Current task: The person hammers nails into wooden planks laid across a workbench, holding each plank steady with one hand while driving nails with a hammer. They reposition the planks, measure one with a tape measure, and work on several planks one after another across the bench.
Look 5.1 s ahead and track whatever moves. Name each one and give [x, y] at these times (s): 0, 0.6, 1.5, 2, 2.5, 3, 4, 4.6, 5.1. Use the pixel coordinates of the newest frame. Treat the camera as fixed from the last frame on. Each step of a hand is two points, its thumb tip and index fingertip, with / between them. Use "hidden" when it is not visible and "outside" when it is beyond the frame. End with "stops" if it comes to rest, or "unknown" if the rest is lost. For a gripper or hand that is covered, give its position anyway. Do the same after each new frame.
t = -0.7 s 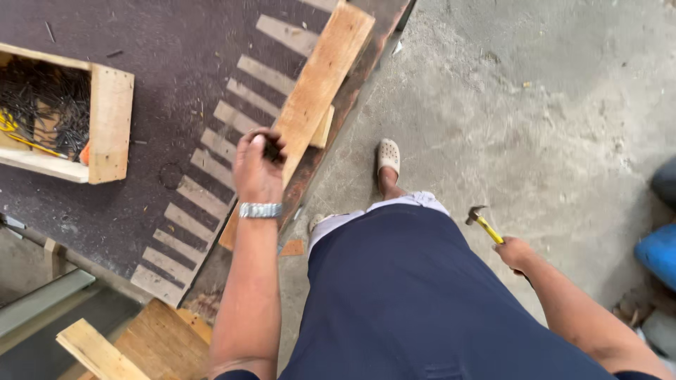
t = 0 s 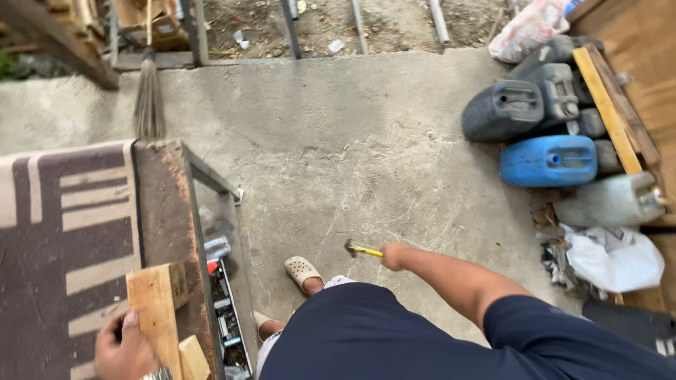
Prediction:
yellow-handled claw hammer: [371, 252] [317, 247] [151, 298] [71, 285] [118, 253] [151, 290] [293, 250] [277, 283] [284, 283]
small bunch of dark nails: [134, 373] [121, 318] [127, 318] hidden hidden hidden hidden hidden hidden
left hand: [133, 316]/[132, 320] [125, 308]/[119, 308] [130, 313]/[125, 314] [100, 358]/[87, 360] [105, 364]/[114, 368] [107, 364]/[111, 368] [186, 369]/outside outside outside
right hand: [379, 263]/[378, 258] [330, 256]/[336, 249] [172, 308]/[178, 295] [129, 316]/[137, 304] [130, 295]/[139, 286] [164, 310]/[167, 298] [309, 259]/[311, 252] [295, 286]/[298, 278] [303, 285]/[306, 277]

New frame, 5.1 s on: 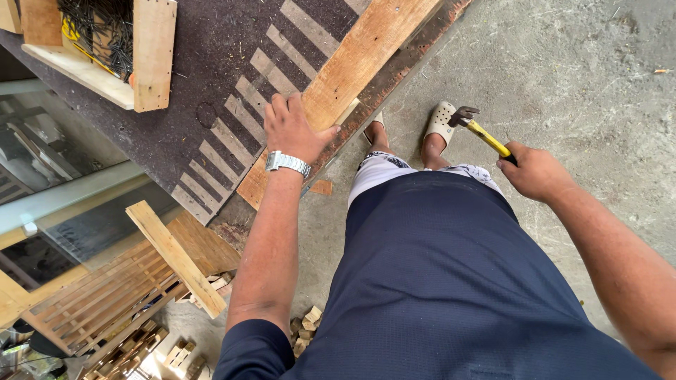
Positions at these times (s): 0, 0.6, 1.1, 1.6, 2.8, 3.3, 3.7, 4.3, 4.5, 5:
yellow-handled claw hammer: [487, 138] [489, 147] [486, 147] [491, 146] [498, 154] [501, 161] [531, 205] [472, 242] [465, 255] [449, 258]
left hand: [336, 130]/[296, 95] [339, 135]/[300, 97] [342, 140]/[304, 102] [343, 145]/[302, 108] [336, 144]/[299, 107] [334, 142]/[292, 105] [265, 160]/[268, 148] [297, 171]/[297, 168] [297, 116]/[294, 108] [292, 113]/[290, 108]
right hand: [500, 164]/[509, 159] [501, 171]/[508, 167] [498, 170]/[506, 167] [502, 170]/[509, 166] [507, 177]/[516, 177] [509, 184]/[519, 182] [522, 219]/[531, 222] [462, 253]/[470, 253] [454, 263]/[460, 265] [435, 266]/[437, 267]

